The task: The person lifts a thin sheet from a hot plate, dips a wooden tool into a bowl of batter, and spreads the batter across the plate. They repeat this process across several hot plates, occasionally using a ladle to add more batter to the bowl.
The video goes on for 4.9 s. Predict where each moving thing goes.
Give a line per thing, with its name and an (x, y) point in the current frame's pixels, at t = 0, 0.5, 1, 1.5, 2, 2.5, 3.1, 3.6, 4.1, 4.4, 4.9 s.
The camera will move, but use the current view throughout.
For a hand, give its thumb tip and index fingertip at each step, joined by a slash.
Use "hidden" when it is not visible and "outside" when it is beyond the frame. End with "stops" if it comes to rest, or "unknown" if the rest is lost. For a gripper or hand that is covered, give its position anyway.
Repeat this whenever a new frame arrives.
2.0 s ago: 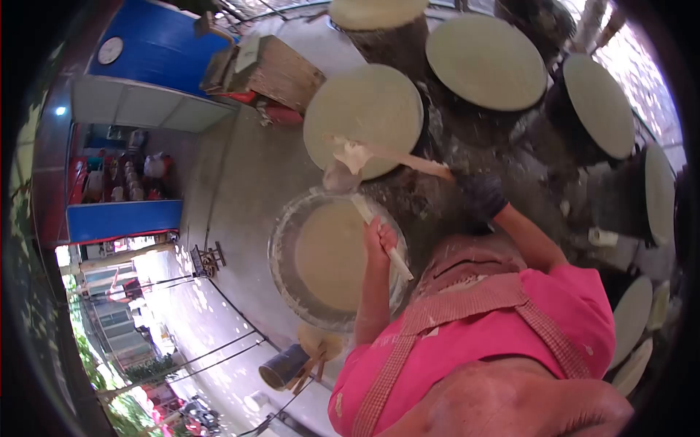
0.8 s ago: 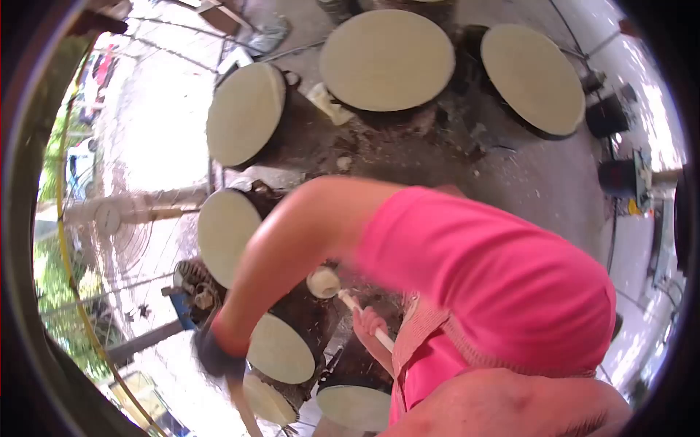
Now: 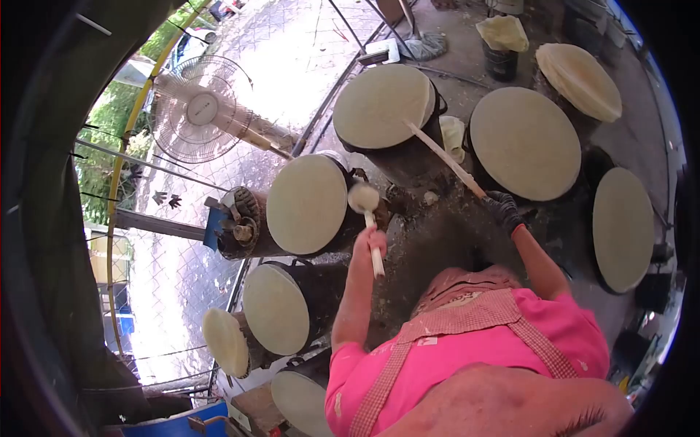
metal ladle with pale handle: (371, 226) (362, 125) (347, 135) (307, 167) (324, 186) (335, 110) (329, 131) (314, 173) (356, 269) (381, 324) (377, 357)
long flat wooden spreader: (445, 158) (403, 119) (375, 129) (383, 128) (397, 115) (378, 99) (355, 112) (339, 114) (359, 161) (354, 230) (371, 297)
left hand: (374, 225)/(371, 233) (370, 119)/(365, 124) (352, 132)/(348, 137) (309, 175)/(313, 167) (326, 184)/(324, 193) (340, 107)/(337, 111) (337, 128)/(331, 130) (317, 170)/(316, 175) (358, 265)/(357, 260) (385, 320)/(383, 321) (383, 363)/(382, 369)
right hand: (483, 198)/(483, 194) (431, 148)/(430, 144) (405, 155)/(406, 151) (417, 152)/(417, 147) (432, 143)/(430, 139) (408, 120)/(407, 114) (385, 127)/(386, 122) (382, 139)/(381, 132) (407, 165)/(402, 161) (405, 215)/(400, 211) (424, 297)/(423, 288)

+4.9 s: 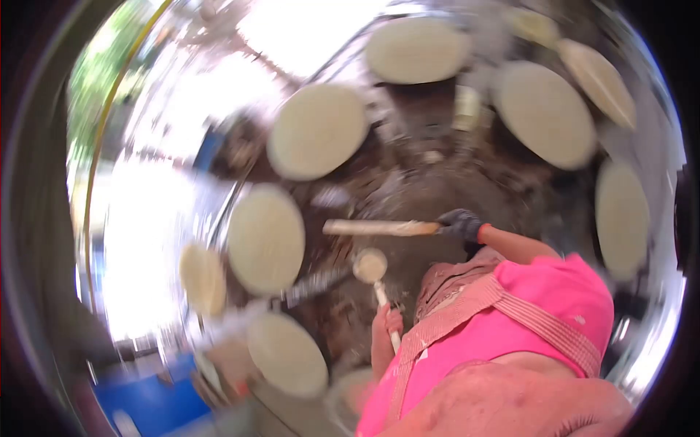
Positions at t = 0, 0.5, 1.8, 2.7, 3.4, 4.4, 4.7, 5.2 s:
metal ladle with pale handle: (383, 297) (467, 278) (515, 277) (532, 258) (505, 199) (530, 197) (491, 219) (476, 378)
long flat wooden spreader: (383, 227) (555, 216) (587, 249) hidden (637, 61) (642, 107) (599, 84) (451, 283)
thin round pancake sheet: (621, 219) (621, 219) (623, 219) (664, 192) (659, 130) (597, 80) stops
left hand: (388, 305)/(387, 312) (463, 288)/(453, 300) (513, 280)/(518, 278) (529, 260)/(530, 265) (504, 201)/(501, 210) (527, 203)/(533, 197) (488, 226)/(493, 231) (482, 378)/(479, 376)
right hand: (441, 232)/(439, 224) (565, 266)/(565, 260) (614, 267)/(617, 260) unknown

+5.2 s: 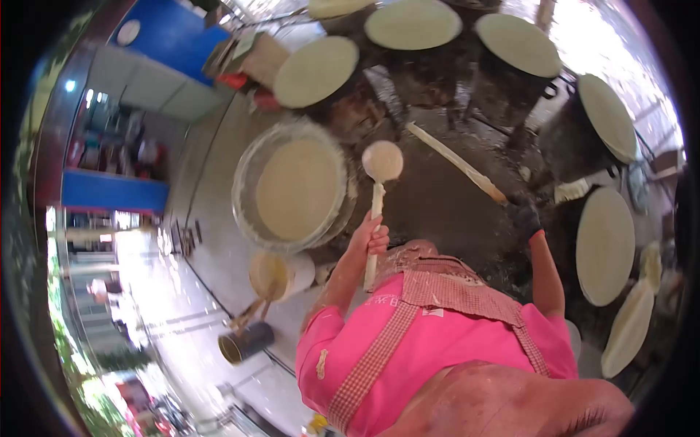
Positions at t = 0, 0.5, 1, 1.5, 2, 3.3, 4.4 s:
metal ladle with pale handle: (376, 210) (297, 227) (210, 191) (224, 179) (397, 207) (551, 327) (542, 309)
long flat wooden spreader: (457, 163) (304, 197) (282, 171) (291, 167) (428, 254) (534, 396) (528, 390)
left hand: (378, 216)/(379, 213) (301, 224)/(302, 224) (210, 185)/(214, 191) (225, 177)/(223, 180) (402, 207)/(402, 212) (546, 329)/(564, 334) (531, 309)/(553, 310)
right hand: (505, 204)/(506, 198) (332, 186)/(339, 179) (311, 186)/(317, 175) (328, 183)/(330, 182) (426, 308)/(433, 309) (504, 395)/(504, 395) (497, 405)/(499, 401)

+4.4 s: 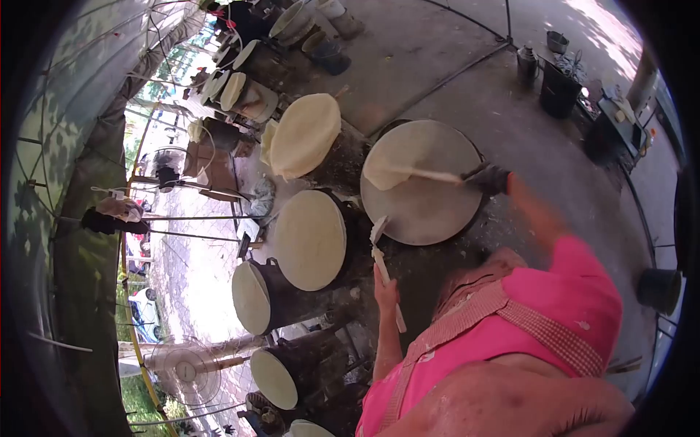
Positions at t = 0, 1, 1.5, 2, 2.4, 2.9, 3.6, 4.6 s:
metal ladle with pale handle: (385, 273) (396, 311) (401, 326) (407, 336) (405, 349) (391, 355) (389, 370) (412, 334)
long flat wooden spreader: (427, 174) (421, 190) (430, 201) (445, 204) (431, 212) (439, 251) (458, 195) (476, 174)
left hand: (395, 282)/(375, 263) (411, 317)/(393, 311) (417, 329)/(400, 324) (423, 339)/(407, 335) (419, 352)/(404, 347) (401, 363)/(391, 351) (400, 384)/(397, 368) (420, 339)/(417, 348)
right hand: (465, 175)/(463, 173) (466, 175)/(462, 174) (476, 172)/(465, 174) (487, 156)/(474, 163) (470, 170)/(472, 171) (480, 276)/(478, 269) (491, 236)/(486, 232) (503, 204)/(503, 196)

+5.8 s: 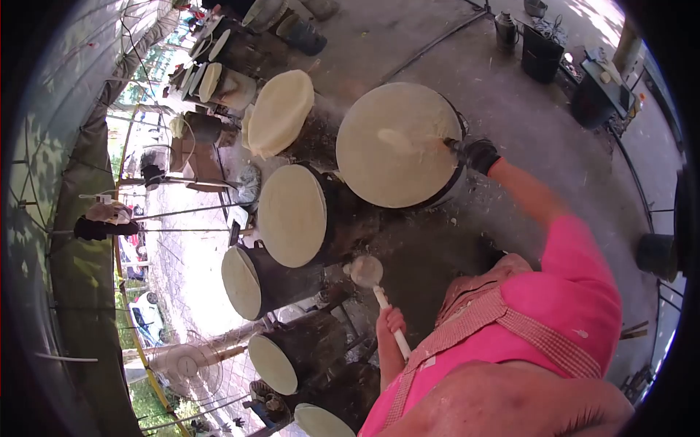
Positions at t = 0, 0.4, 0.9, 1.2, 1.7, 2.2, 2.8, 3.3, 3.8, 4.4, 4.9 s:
metal ladle with pale handle: (383, 303) (372, 223) (375, 272) (357, 297) (381, 391) (404, 423) (386, 415) (411, 421) outside outside outside
long flat wooden spreader: (421, 140) (443, 141) (395, 205) (353, 240) (326, 361) (329, 400) (355, 423) outside outside outside outside
thin round pancake sheet: (323, 422) (323, 422) (323, 422) (323, 422) (323, 422) (323, 422) (326, 429) outside outside outside outside
left hand: (387, 306)/(384, 298) (383, 222)/(377, 225) (379, 269)/(380, 263) (355, 294)/(355, 287) (379, 387)/(379, 386) (405, 421)/(401, 422) (391, 414)/(387, 415) (412, 419)/(409, 420) outside outside outside
right hand: (456, 142)/(456, 136) (487, 164)/(483, 153) (463, 230)/(461, 215) (415, 249)/(407, 237) (346, 332)/(347, 329) (330, 376)/(323, 373) (324, 413)/(324, 415) outside outside outside outside

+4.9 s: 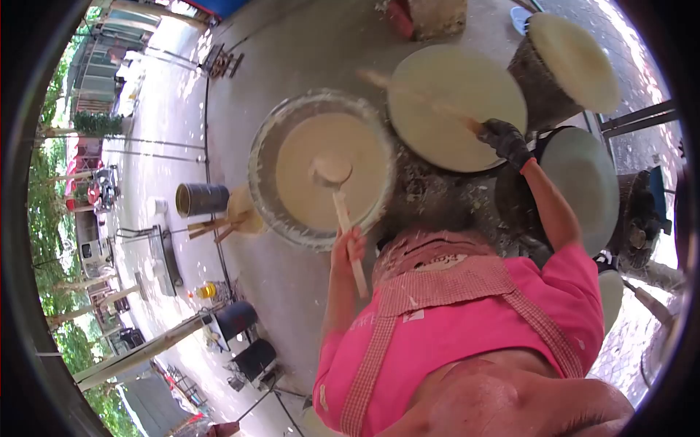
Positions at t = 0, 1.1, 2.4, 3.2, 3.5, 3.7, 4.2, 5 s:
metal ladle with pale handle: (343, 219) (139, 222) (591, 202) (642, 260) (642, 370) (634, 385) (647, 262) (473, 230)
long flat wooden spreader: (424, 102) (220, 127) (608, 256) (601, 211) (595, 192) (608, 220) (597, 211) (585, 202)
left hand: (349, 229)/(348, 212) (160, 227)/(156, 221) (593, 211)/(597, 189) (640, 276)/(650, 266) unknown
right hand: (484, 132)/(487, 127) (329, 191)/(337, 170) (577, 304)/(584, 298) (589, 246)/(595, 239) (566, 272)/(569, 266) (557, 254)/(559, 250) (596, 242)/(594, 240) (596, 241)/(595, 236)

